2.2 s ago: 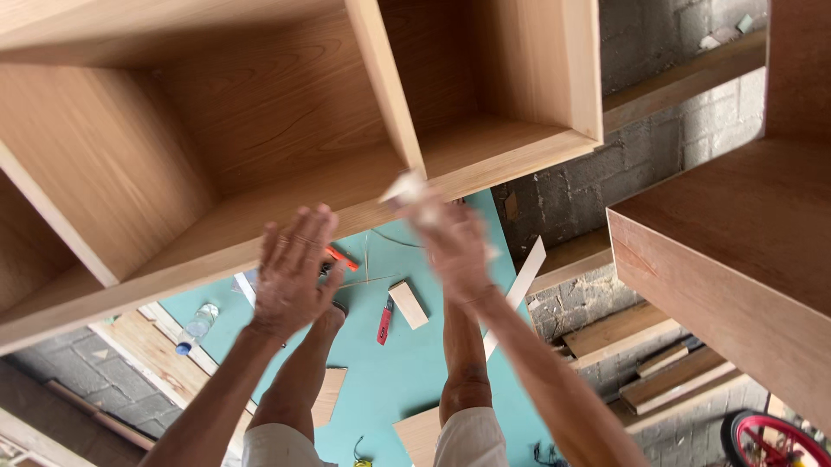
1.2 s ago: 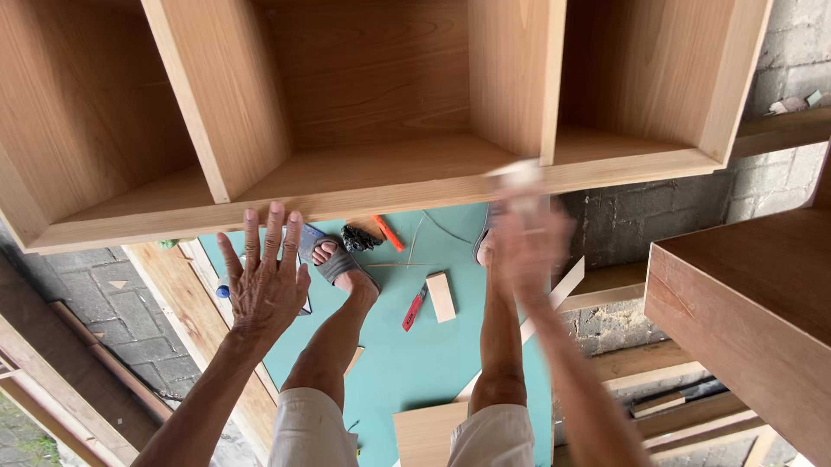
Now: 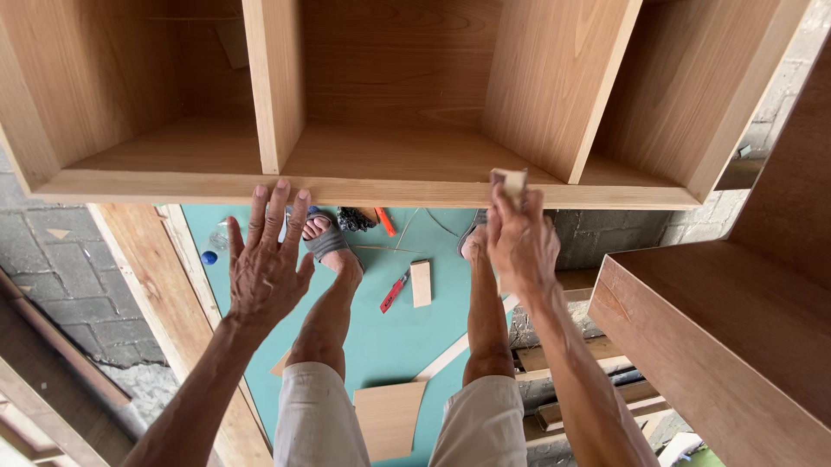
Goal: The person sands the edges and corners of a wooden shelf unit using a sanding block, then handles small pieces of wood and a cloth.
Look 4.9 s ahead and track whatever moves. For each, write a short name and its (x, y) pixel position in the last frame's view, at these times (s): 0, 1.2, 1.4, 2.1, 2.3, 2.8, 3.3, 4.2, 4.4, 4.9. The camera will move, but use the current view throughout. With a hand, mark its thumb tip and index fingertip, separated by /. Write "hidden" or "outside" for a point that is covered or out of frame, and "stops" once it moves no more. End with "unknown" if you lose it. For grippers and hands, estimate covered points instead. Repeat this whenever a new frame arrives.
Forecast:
wooden sanding block with sandpaper: (512, 208) (556, 213) (580, 216) (641, 224) (663, 222) (618, 215) (478, 221) (417, 240) (432, 226) (431, 226)
left hand: (305, 258)/(307, 195) (441, 250)/(460, 200) (469, 253)/(493, 207) (522, 242)/(550, 200) (538, 243)/(566, 204) (444, 245)/(468, 195) (278, 249)/(277, 191) (160, 248)/(129, 189) (207, 302)/(180, 251) (318, 387)/(305, 365)
right hand: (489, 222)/(491, 198) (541, 220)/(540, 206) (562, 230)/(561, 213) (633, 232)/(631, 216) (654, 226)/(650, 210) (594, 228)/(593, 205) (459, 227)/(457, 201) (404, 227)/(407, 201) (416, 228)/(420, 202) (411, 227)/(420, 200)

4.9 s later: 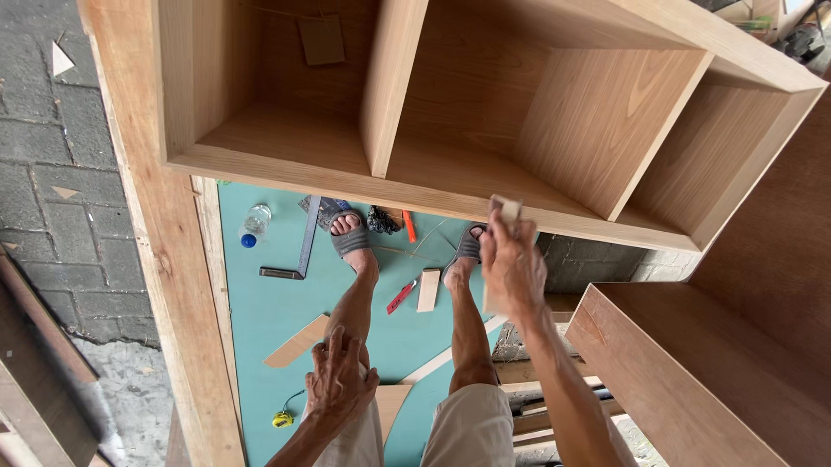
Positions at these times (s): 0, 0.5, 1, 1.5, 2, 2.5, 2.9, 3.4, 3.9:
wooden sanding block with sandpaper: (503, 240) (508, 234) (595, 243) (594, 257) (499, 251) (425, 244) (423, 230) (435, 229) (445, 227)
left hand: (368, 375)/(356, 354) (370, 374)/(359, 353) (385, 374)/(374, 355) (391, 376)/(379, 358) (377, 380)/(368, 365) (382, 383)/(374, 364) (374, 381)/(368, 362) (368, 380)/(362, 361) (364, 377)/(359, 359)
right hand: (486, 238)/(494, 215) (489, 233)/(496, 210) (574, 236)/(578, 213) (576, 248)/(578, 226) (474, 239)/(482, 212) (407, 237)/(404, 197) (402, 226)/(404, 190) (412, 226)/(419, 200) (425, 228)/(431, 203)

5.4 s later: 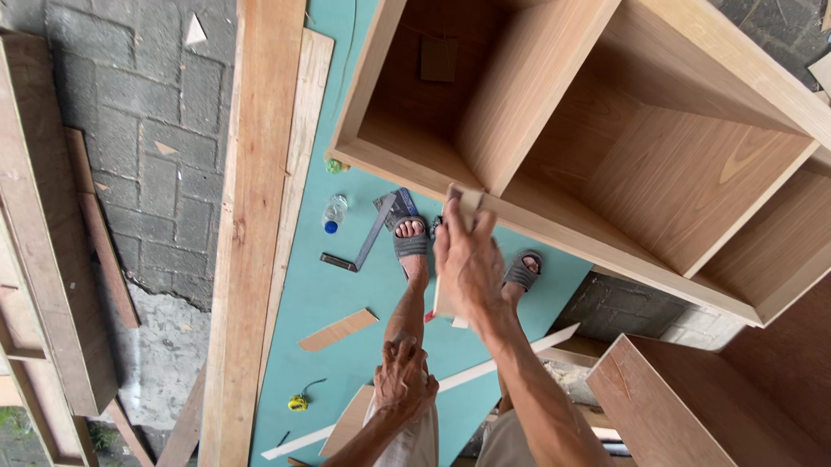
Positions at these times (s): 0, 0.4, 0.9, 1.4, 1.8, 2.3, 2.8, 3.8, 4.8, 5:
wooden sanding block with sandpaper: (458, 241) (408, 207) (383, 198) (433, 225) (531, 252) (592, 283) (663, 307) (765, 349) (609, 269) (690, 293)
left hand: (425, 382)/(421, 364) (426, 384)/(421, 365) (424, 383)/(419, 366) (422, 383)/(418, 366) (421, 378)/(419, 357) (484, 269)/(515, 231) (540, 276)/(580, 243) (588, 287)/(624, 251) (531, 324)/(536, 283) (499, 369)/(483, 331)
right hand: (442, 227)/(454, 197) (385, 196)/(396, 162) (360, 199)/(358, 166) (415, 225)/(416, 193) (510, 244)/(518, 223) (574, 282)/(582, 260) (650, 299)/(654, 284) (741, 351)/(760, 336) (593, 279)/(601, 264) (672, 303)/(678, 291)

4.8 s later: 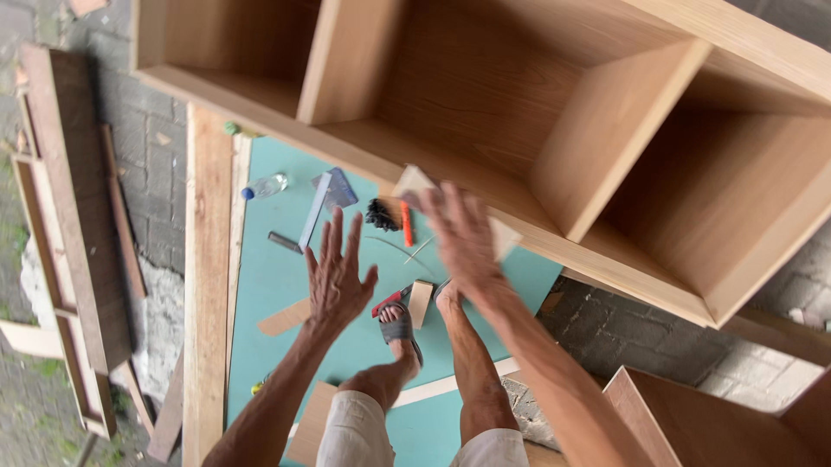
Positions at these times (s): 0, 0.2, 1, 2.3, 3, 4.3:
wooden sanding block with sandpaper: (454, 211) (562, 250) (404, 161) (267, 128) (203, 86) (597, 291)
left hand: (369, 271)/(357, 214) (351, 328)/(334, 280) (375, 197)/(354, 165) (393, 227)/(402, 203) (395, 224)/(408, 206) (444, 271)/(448, 257)
right hand: (444, 226)/(434, 199) (546, 265)/(545, 246) (405, 180)/(405, 163) (273, 133)/(265, 131) (225, 100)/(213, 102) (572, 273)/(581, 268)

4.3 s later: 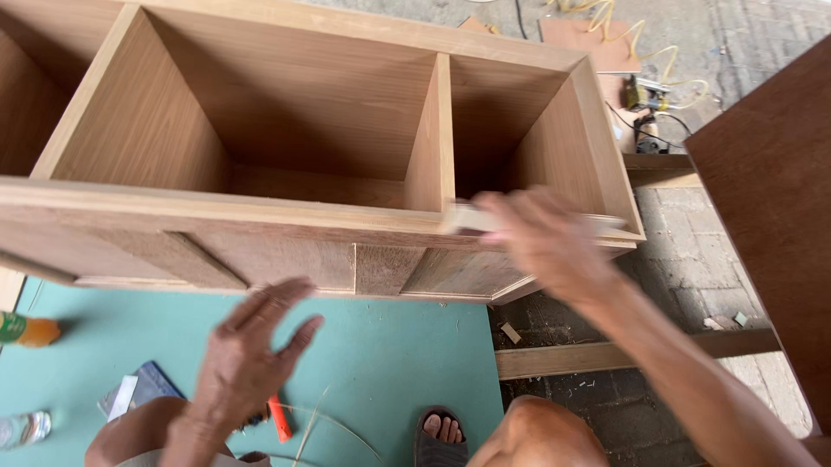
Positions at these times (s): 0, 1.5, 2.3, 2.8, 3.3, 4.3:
wooden sanding block with sandpaper: (519, 223) (547, 221) (591, 229) (644, 240) (713, 259) (568, 236)
left hand: (321, 319)/(315, 283) (379, 215)/(367, 218) (378, 215)/(370, 219) (383, 219)/(376, 222) (587, 238)/(569, 234) (417, 227)/(400, 234)
right hand: (481, 230)/(482, 201) (519, 237)/(518, 201) (561, 242)/(560, 204) (615, 252)/(615, 208) (682, 269)/(712, 227) (538, 245)/(536, 207)

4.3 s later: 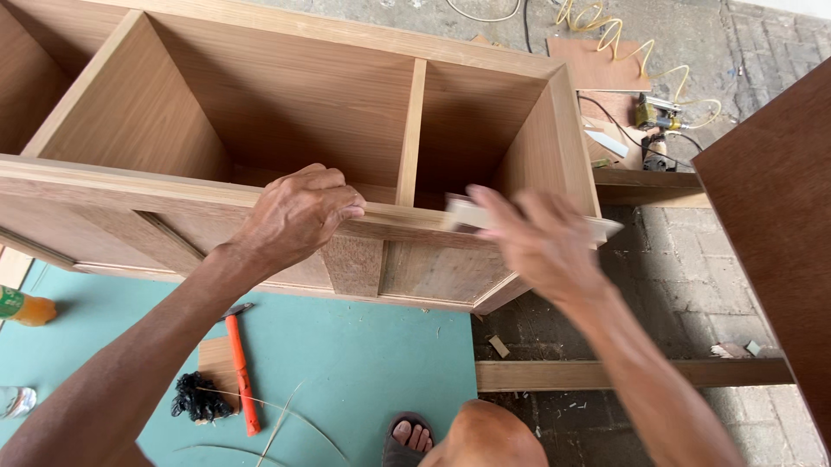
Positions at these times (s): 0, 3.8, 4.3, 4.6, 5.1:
wooden sanding block with sandpaper: (517, 221) outside outside (26, 133) outside
right hand: (488, 230)/(484, 190) outside (1, 151)/outside (32, 145)/outside outside

